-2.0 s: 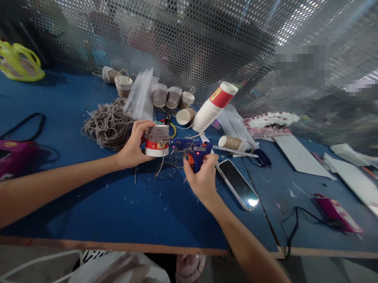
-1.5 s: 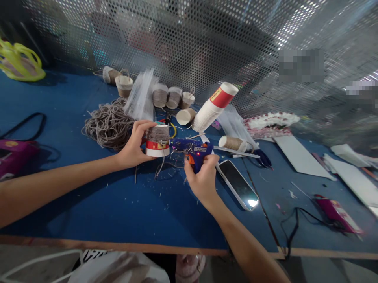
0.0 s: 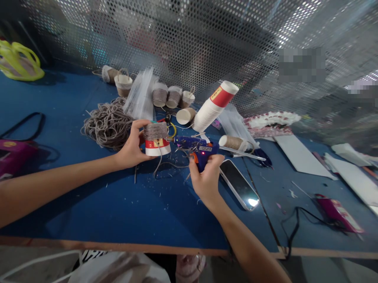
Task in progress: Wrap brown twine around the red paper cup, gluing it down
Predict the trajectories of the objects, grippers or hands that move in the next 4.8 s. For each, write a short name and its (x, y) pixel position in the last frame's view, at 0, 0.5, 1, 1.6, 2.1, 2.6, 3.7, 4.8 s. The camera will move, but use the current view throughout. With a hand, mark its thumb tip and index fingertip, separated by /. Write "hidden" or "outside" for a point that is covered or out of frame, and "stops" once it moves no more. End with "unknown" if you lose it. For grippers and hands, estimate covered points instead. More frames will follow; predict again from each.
left hand: (160, 157)/(152, 125) (160, 157)/(151, 124) (159, 158)/(149, 124) (160, 156)/(157, 124) (160, 159)/(160, 128) (159, 161)/(159, 130) (159, 164)/(157, 132) (158, 165)/(156, 132)
right hand: (192, 158)/(207, 161) (194, 157)/(209, 161) (193, 155)/(207, 158) (194, 155)/(203, 149) (172, 181)/(171, 173) (194, 169)/(190, 170) (193, 169)/(186, 172) (200, 163)/(191, 174)

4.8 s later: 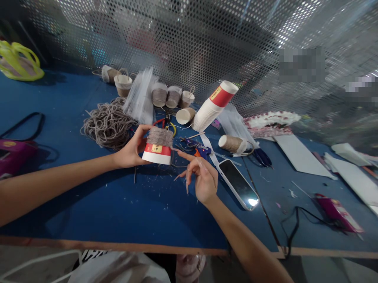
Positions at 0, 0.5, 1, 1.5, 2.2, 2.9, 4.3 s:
red paper cup wrapped in twine: (158, 145) (159, 145) (159, 143) (161, 146) (165, 157) (162, 145) (160, 139)
left hand: (157, 164)/(155, 132) (157, 164)/(155, 131) (156, 162)/(156, 129) (158, 168)/(159, 130) (161, 174)/(171, 137) (162, 161)/(162, 128) (160, 156)/(157, 123)
right hand: (199, 162)/(190, 174) (197, 167)/(193, 161) (178, 174)/(174, 172) (173, 172)/(195, 151) (170, 172)/(189, 151) (195, 147)/(211, 152) (187, 157)/(206, 157)

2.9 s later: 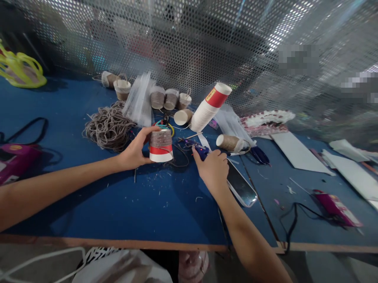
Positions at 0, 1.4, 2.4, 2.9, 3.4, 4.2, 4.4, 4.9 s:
red paper cup wrapped in twine: (161, 145) (159, 140) (158, 140) (157, 138) (157, 138) (158, 143) (159, 144) (160, 147)
blue hot glue gun: (200, 149) (196, 144) (198, 144) (200, 143) (200, 142) (197, 149) stops
left hand: (161, 161)/(160, 129) (159, 157)/(156, 124) (160, 155)/(155, 124) (160, 154)/(154, 123) (160, 155)/(154, 123) (156, 157)/(158, 122) (157, 159)/(161, 125) (157, 162)/(162, 131)
right hand: (193, 147)/(208, 151) (185, 156)/(203, 156) (188, 156)/(204, 157) (191, 155)/(206, 155) (193, 154)/(208, 154) (192, 156)/(199, 148) (174, 177)/(174, 172) (180, 171)/(181, 165)

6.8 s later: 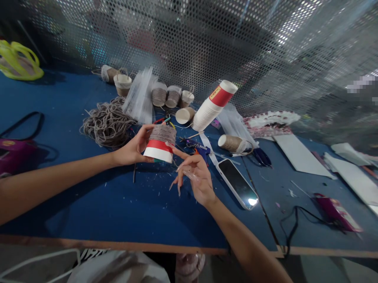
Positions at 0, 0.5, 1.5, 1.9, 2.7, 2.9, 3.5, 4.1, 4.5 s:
red paper cup wrapped in twine: (160, 143) (160, 144) (166, 156) (166, 157) (162, 140) stops
blue hot glue gun: (200, 150) (200, 150) (200, 150) (200, 150) (199, 150) (200, 149) (203, 143) (199, 143) (199, 143)
left hand: (157, 163)/(159, 129) (156, 164)/(160, 129) (161, 172)/(170, 135) (160, 176)/(169, 135) (160, 160)/(158, 122) (160, 161)/(158, 123) (160, 156)/(157, 120) stops
right hand: (190, 176)/(184, 167) (199, 159)/(203, 155) (171, 171)/(181, 142) (171, 173)/(189, 144) (187, 152)/(209, 153) (192, 151)/(205, 155) (190, 154)/(208, 154) (189, 155)/(205, 156) (190, 155)/(204, 156)

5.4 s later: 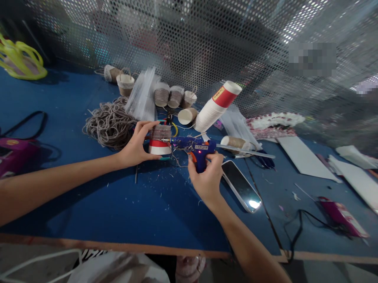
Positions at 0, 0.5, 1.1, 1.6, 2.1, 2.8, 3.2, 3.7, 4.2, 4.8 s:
red paper cup wrapped in twine: (160, 139) (160, 139) (161, 138) (161, 138) (161, 137) (162, 136) (163, 136) (163, 141) (164, 146) (164, 146)
blue hot glue gun: (199, 146) (201, 147) (204, 146) (206, 145) (207, 145) (208, 144) (206, 144) (201, 153) stops
left hand: (162, 157)/(160, 122) (162, 156)/(160, 123) (162, 156)/(158, 124) (162, 156)/(156, 125) (161, 156)/(154, 126) (161, 157)/(154, 125) (161, 159)/(156, 123) (159, 155)/(163, 121) (159, 159)/(168, 129) (157, 160)/(167, 129)
right hand: (190, 158)/(204, 159) (193, 158)/(206, 160) (195, 158)/(208, 160) (197, 158)/(210, 159) (199, 157)/(211, 158) (201, 157)/(212, 158) (197, 155)/(210, 155) (195, 156)/(206, 150) (175, 177)/(174, 171) (201, 165)/(193, 165)

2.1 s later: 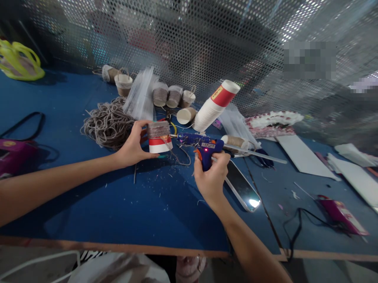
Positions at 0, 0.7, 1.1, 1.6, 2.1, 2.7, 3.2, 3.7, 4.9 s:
red paper cup wrapped in twine: (159, 137) (160, 136) (161, 136) (161, 141) (162, 146) (162, 146) (162, 143) (161, 145) (159, 145)
blue hot glue gun: (206, 144) (207, 143) (205, 143) (199, 152) stops
left hand: (160, 155)/(152, 126) (160, 157)/(152, 125) (160, 158)/(154, 123) (158, 155)/(161, 120) (157, 159)/(167, 129) (156, 160)/(165, 129) (157, 160)/(161, 127) (154, 160)/(162, 129) (152, 160)/(161, 128)
right hand: (197, 157)/(209, 158) (199, 157)/(211, 157) (196, 154)/(208, 154) (193, 155)/(205, 149) (173, 177)/(173, 171) (200, 164)/(192, 164) (212, 157)/(213, 156) (179, 177)/(173, 174) (194, 170)/(183, 171)

